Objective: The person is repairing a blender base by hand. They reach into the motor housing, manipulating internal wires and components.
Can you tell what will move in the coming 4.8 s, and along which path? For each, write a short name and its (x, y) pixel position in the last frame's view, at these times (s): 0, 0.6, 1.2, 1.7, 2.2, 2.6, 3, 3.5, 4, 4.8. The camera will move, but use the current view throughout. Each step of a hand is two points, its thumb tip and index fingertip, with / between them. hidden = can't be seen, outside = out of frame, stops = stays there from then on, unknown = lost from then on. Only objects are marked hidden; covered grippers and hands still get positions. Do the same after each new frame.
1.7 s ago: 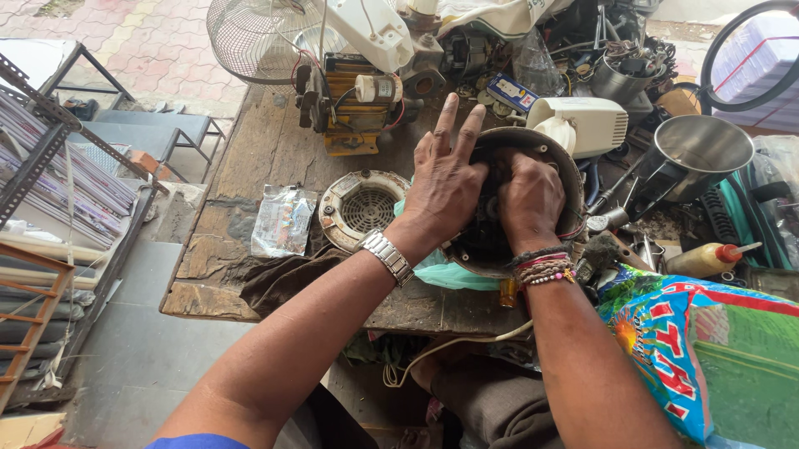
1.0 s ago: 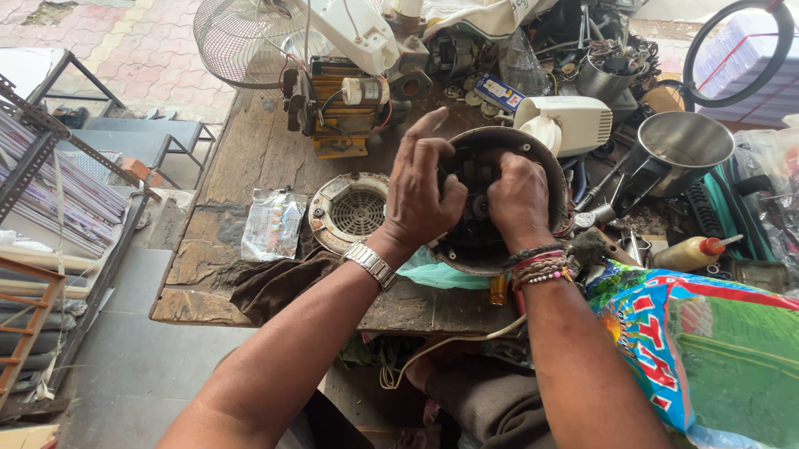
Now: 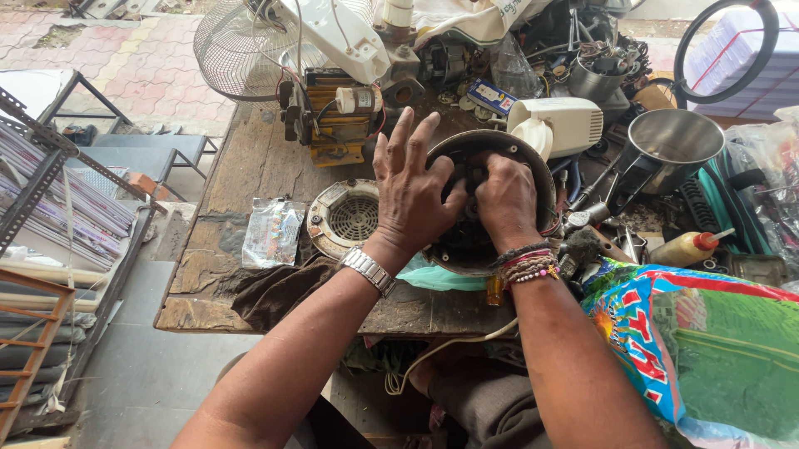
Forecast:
left hand: (458, 187)/(444, 177) (453, 173)/(449, 164) (465, 173)/(459, 168) (450, 170)/(447, 175) (454, 164)/(448, 174) (453, 156)/(449, 160) (453, 161)/(449, 166) (454, 160)/(449, 167) (464, 161)/(455, 172) (474, 162)/(470, 163)
right hand: (490, 175)/(478, 160) (494, 175)/(481, 162) (489, 171)/(480, 161) (468, 166)/(473, 167) (474, 164)/(472, 161) (491, 177)/(475, 157) (487, 177)/(471, 156) stops

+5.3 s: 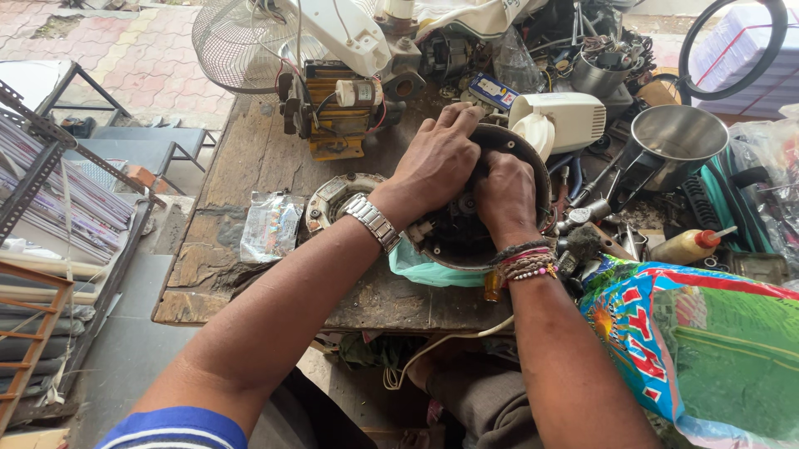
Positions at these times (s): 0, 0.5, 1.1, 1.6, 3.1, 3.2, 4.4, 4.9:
left hand: (471, 161)/(466, 161) (452, 175)/(447, 170) (464, 157)/(460, 162) (461, 155)/(456, 156) (452, 162)/(460, 153) (452, 162)/(460, 155) (446, 164)/(469, 158) (443, 168)/(471, 160)

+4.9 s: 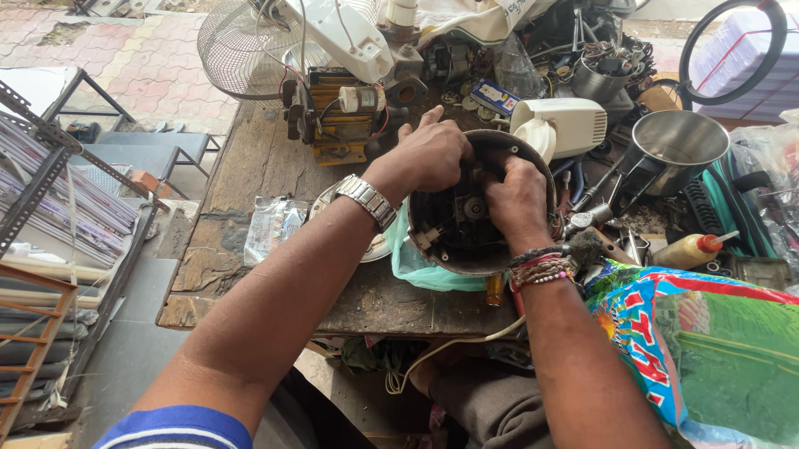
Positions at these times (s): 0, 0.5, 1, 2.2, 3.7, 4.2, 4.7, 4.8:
left hand: (445, 172)/(473, 163) (445, 173)/(475, 160) (453, 172)/(461, 160) (448, 176)/(473, 167) (451, 170)/(458, 172) stops
right hand: (484, 174)/(486, 157) (486, 173)/(478, 155) (483, 172)/(477, 158) (494, 176)/(481, 160) (485, 180)/(488, 169) (475, 176)/(482, 173) (474, 180)/(486, 156) (471, 181)/(478, 157)

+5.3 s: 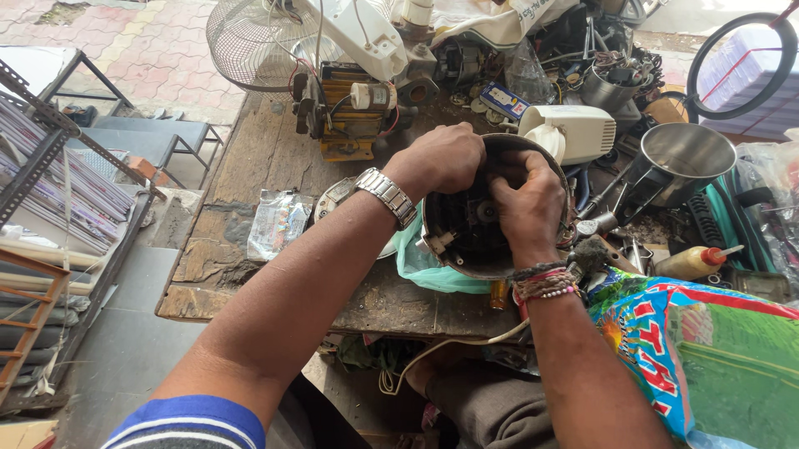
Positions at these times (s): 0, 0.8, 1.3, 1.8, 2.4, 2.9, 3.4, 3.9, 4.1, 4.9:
right hand: (492, 175)/(506, 157) (492, 178)/(495, 171) (487, 175)/(500, 172) (481, 175)/(496, 176) (487, 177)/(492, 164) (491, 173)/(499, 166) (490, 174)/(500, 170) stops

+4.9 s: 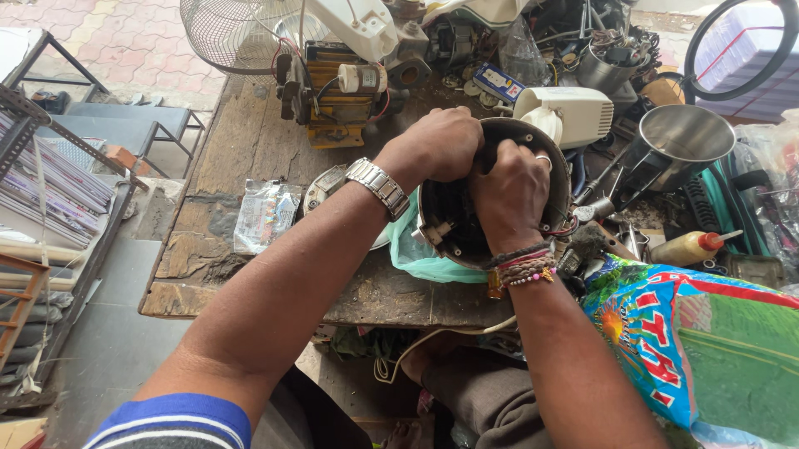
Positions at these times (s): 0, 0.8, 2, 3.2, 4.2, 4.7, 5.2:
right hand: (479, 166)/(497, 163) (476, 160)/(498, 158) (483, 162)/(495, 155) (477, 171)/(494, 162) (480, 162)/(501, 163) (508, 169)/(507, 157) (479, 168)/(492, 164)

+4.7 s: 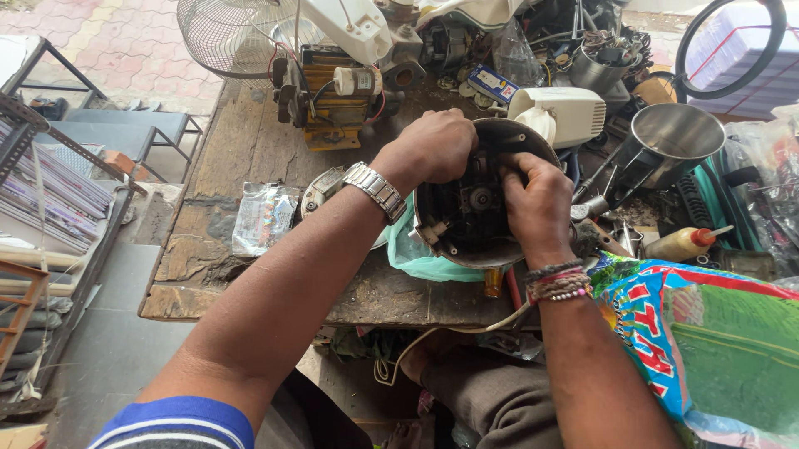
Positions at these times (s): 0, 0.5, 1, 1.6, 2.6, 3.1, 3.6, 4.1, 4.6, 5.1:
left hand: (451, 159)/(460, 159) (455, 157)/(461, 160) (459, 162)/(464, 159) (454, 158)/(466, 157) (452, 159)/(466, 155) (449, 157)/(472, 150) (452, 153)/(470, 149) (449, 153)/(478, 144) (433, 150)/(437, 114) (421, 193)/(421, 174)
right hand: (504, 168)/(504, 156) (476, 167)/(489, 164) (479, 171)/(495, 161) (478, 165)/(494, 165) (476, 170)/(492, 166) (488, 166)/(494, 159) (545, 166)/(549, 157) (542, 171)/(548, 160) (577, 161)/(583, 153) (562, 169)/(554, 183)

